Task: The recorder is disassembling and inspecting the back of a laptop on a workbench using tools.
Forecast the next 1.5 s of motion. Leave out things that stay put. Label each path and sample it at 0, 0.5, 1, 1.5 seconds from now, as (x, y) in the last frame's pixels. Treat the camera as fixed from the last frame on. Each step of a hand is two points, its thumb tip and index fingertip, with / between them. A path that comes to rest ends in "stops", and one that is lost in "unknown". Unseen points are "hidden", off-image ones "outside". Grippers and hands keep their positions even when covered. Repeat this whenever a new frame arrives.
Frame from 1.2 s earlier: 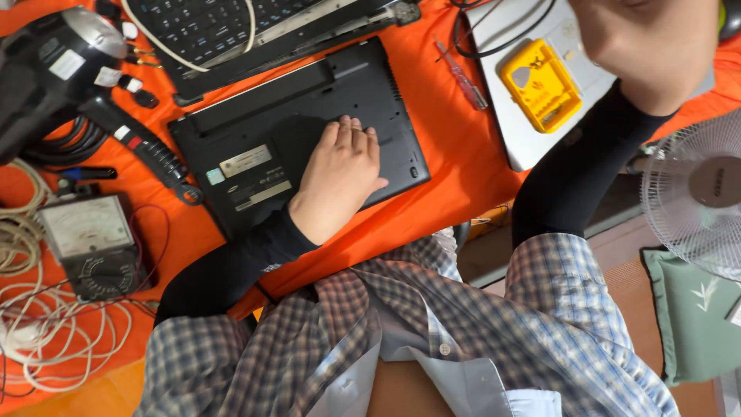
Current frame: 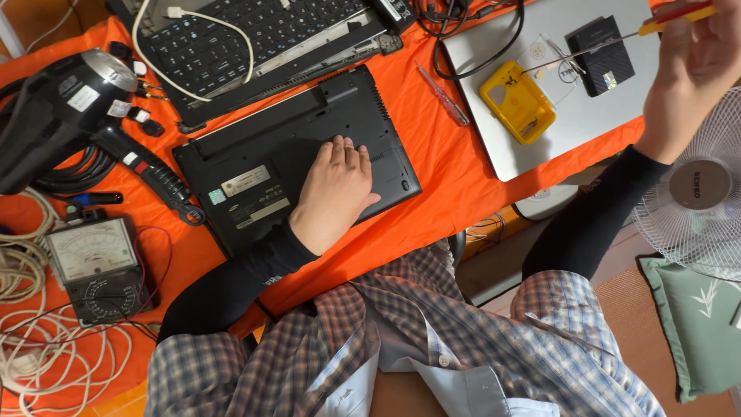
red and yellow screwdriver: (634, 34) (649, 31) (655, 31) (648, 45)
right hand: (671, 27)/outside (677, 54)/(672, 41) (704, 26)/(708, 7) (687, 33)/(707, 12)

